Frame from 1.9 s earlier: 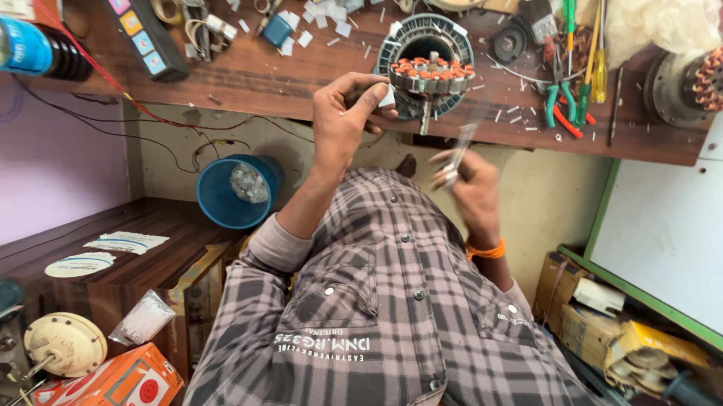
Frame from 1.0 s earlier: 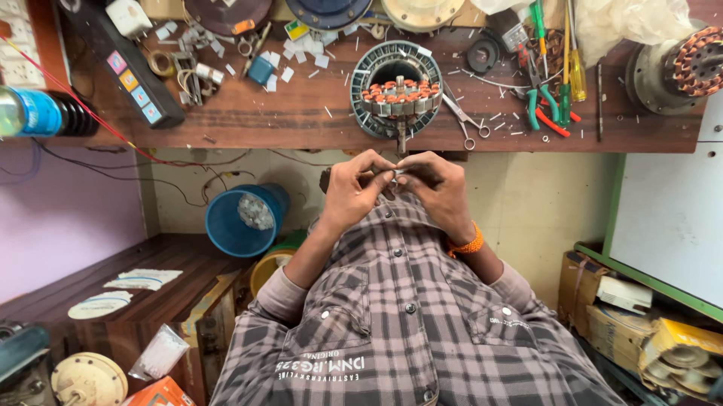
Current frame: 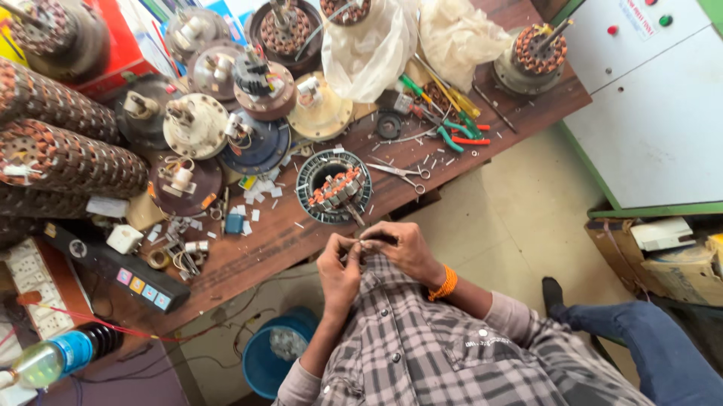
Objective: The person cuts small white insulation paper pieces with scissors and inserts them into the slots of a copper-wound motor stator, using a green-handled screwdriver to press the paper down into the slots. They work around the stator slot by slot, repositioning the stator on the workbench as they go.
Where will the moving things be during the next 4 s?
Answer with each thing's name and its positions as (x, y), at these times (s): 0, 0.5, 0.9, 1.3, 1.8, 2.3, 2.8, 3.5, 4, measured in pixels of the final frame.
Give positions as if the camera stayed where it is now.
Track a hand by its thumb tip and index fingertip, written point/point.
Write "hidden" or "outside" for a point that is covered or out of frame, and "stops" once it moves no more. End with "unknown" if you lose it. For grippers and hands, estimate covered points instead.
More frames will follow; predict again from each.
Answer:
small white insulation paper piece: (360, 241) (361, 239) (359, 260) (334, 268) (342, 274) (353, 291) (347, 281) (339, 265) (390, 226)
left hand: (358, 242)/(357, 246) (362, 241)/(361, 237) (353, 268)/(348, 260) (322, 280)/(321, 272) (336, 276)/(336, 273) (347, 286)/(349, 287) (324, 276)/(323, 277) (339, 271)/(339, 256) (381, 235)/(379, 219)
right hand: (368, 244)/(365, 235) (373, 240)/(370, 240) (368, 249)/(364, 240) (342, 260)/(334, 251) (346, 275)/(346, 270) (357, 302)/(361, 299) (336, 283)/(337, 276) (345, 264)/(343, 264) (392, 226)/(392, 225)

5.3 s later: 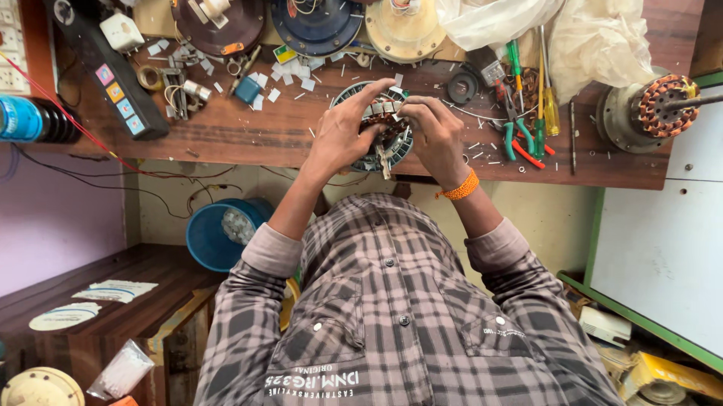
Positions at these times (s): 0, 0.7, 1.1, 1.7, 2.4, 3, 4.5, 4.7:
copper-wound stator with shaft: (382, 114) (377, 118) (379, 119) (385, 117) (383, 143) (380, 146) (374, 147) (374, 147)
small white insulation paper piece: (398, 107) (395, 115) (388, 121) (390, 122) hidden hidden hidden hidden
left hand: (381, 129)/(390, 84) (386, 131)/(386, 87) (382, 126)/(387, 104) (385, 131)/(387, 105) (391, 175)/(384, 138) (398, 174)/(382, 148) (380, 175)/(369, 146) (383, 170)/(374, 142)
right hand: (409, 116)/(404, 111) (401, 121)/(398, 112) (397, 126)/(400, 117) (404, 132)/(392, 118) (398, 171)/(397, 144) (396, 171)/(393, 145) (391, 173)/(385, 144) (389, 171)/(384, 144)

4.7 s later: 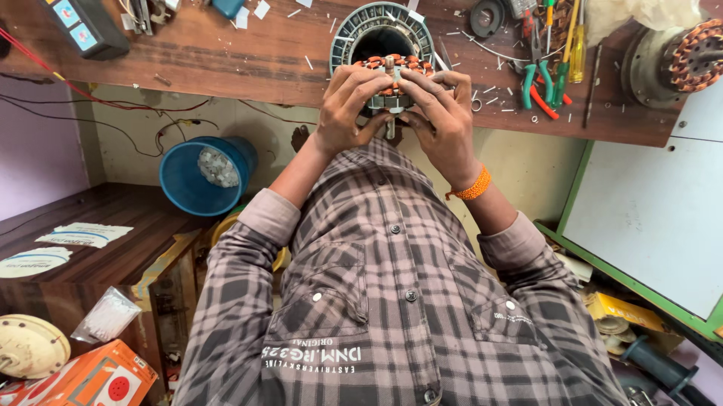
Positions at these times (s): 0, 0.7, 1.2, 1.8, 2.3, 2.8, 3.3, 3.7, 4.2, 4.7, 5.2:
copper-wound stator with shaft: (390, 83) (390, 84) (393, 83) (388, 70) (388, 70) (392, 71) (388, 72) (387, 70) (388, 41) stops
green-handled screwdriver: (423, 23) (423, 23) (423, 23) (423, 23) (440, 12) (491, 70) (447, 85) (443, 76) (476, 29) (459, 31) (450, 43)
left hand: (395, 112)/(389, 77) (399, 115)/(387, 83) (402, 115)/(389, 87) (373, 97)/(395, 63) (389, 103)/(402, 65) (388, 115)/(400, 70) (393, 110)/(403, 72) (394, 104)/(403, 67) (390, 58)/(398, 16) (393, 63)/(396, 19) (393, 54)/(395, 13)
right hand: (403, 114)/(403, 80) (400, 115)/(401, 81) (406, 115)/(403, 85) (426, 25)/(429, 15) outside (462, 74)/(489, 45) (423, 90)/(427, 71) (415, 74)/(418, 63) (435, 33)/(444, 20) (417, 36)/(428, 20) (411, 41)/(414, 34)

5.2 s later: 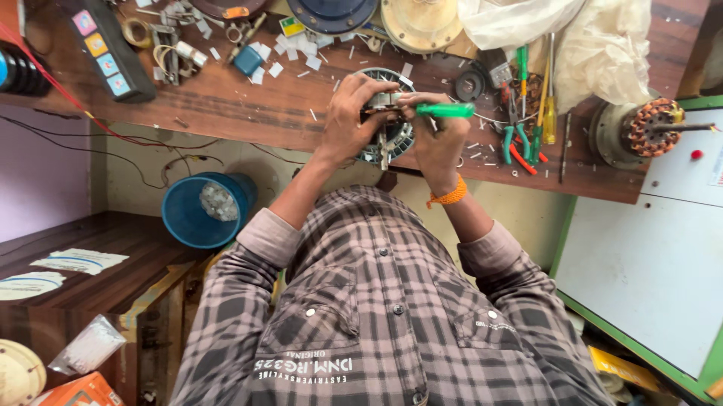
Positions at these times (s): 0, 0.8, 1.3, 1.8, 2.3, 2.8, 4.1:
copper-wound stator with shaft: (384, 103) (386, 104) (387, 110) (388, 112) (386, 115) (388, 125) (387, 130)
green-handled screwdriver: (437, 109) (467, 103) (461, 108) (442, 138) (438, 145) (445, 169) (452, 130)
left hand: (390, 114)/(392, 82) (389, 118)/(388, 90) (395, 128)/(397, 89) (397, 127)/(403, 99) (401, 128)/(403, 100) (401, 147)/(407, 117) (393, 158)/(408, 127)
right hand: (405, 105)/(408, 99) (434, 100)/(440, 95) (424, 109)/(432, 102) (412, 128)/(415, 122) (410, 130)/(414, 124) (414, 150)/(421, 148) (423, 132)/(426, 123)

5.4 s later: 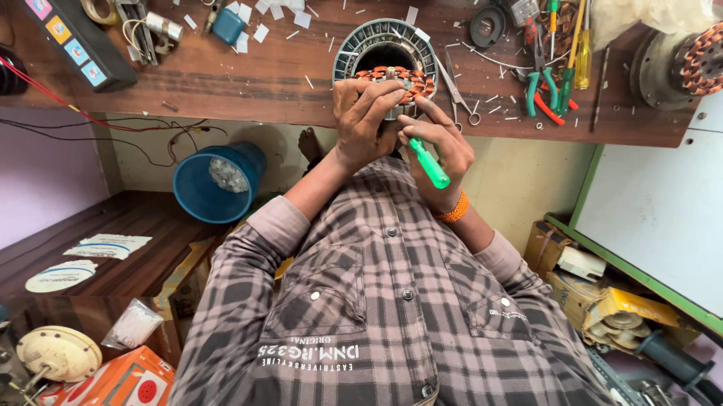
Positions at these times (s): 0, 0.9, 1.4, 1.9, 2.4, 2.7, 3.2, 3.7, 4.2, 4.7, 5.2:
copper-wound stator with shaft: (394, 90) (391, 92) (401, 91) (379, 68) (412, 112) (399, 83) (397, 77) stops
green-handled screwdriver: (425, 158) (449, 120) (526, 76) (456, 67) stops
small white insulation paper piece: hidden hidden hidden hidden hidden hidden hidden (290, 113) (333, 139) (361, 169) (357, 171)
left hand: (406, 116)/(400, 93) (408, 121)/(409, 91) (394, 117)/(412, 63) (369, 49)/(345, 4) (399, 82)/(388, 38) (257, 75)/(225, 46) (257, 62)/(225, 34) (300, 133)/(294, 101) (324, 140)/(326, 137) (353, 165)/(357, 163) (350, 166)/(351, 165)
right hand: (402, 132)/(410, 131) (416, 109)/(419, 100) (499, 80)/(500, 73) (472, 82)/(475, 75) (424, 127)/(429, 104) (412, 89)/(414, 71) (485, 72)/(482, 68) (506, 125)/(503, 118) (384, 168)/(380, 153) (370, 170)/(369, 168) (364, 175)/(364, 166)

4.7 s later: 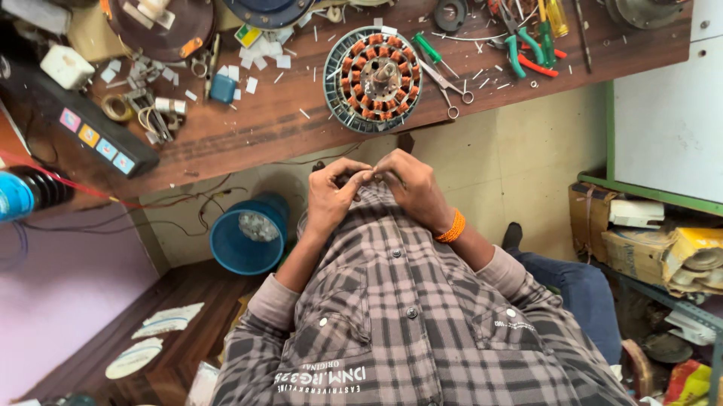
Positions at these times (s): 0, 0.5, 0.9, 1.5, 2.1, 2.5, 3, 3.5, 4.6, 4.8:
copper-wound stator with shaft: (380, 77) (380, 77) (380, 77) (385, 79) (401, 79) (396, 80) (392, 78) (389, 75) stops
small white insulation paper piece: (373, 173) (370, 175) (375, 166) (421, 150) (416, 112) (415, 117) (418, 116) hidden hidden hidden
left hand: (365, 173)/(368, 169) (362, 173)/(363, 171) (374, 171)/(369, 167) (389, 104)/(374, 93) (386, 102)/(380, 102) (385, 99)/(378, 97) (390, 94)/(381, 88) (387, 98)/(383, 95) (415, 100)/(419, 95) (359, 51)/(364, 36)
right hand: (382, 170)/(380, 168) (377, 177)/(375, 168) (381, 168)/(379, 165) (427, 152)/(434, 154) (420, 120)/(426, 116) (420, 118)/(421, 110) (420, 108)/(421, 106) (415, 112)/(422, 96) (454, 125)/(446, 133) (462, 136)/(455, 141)

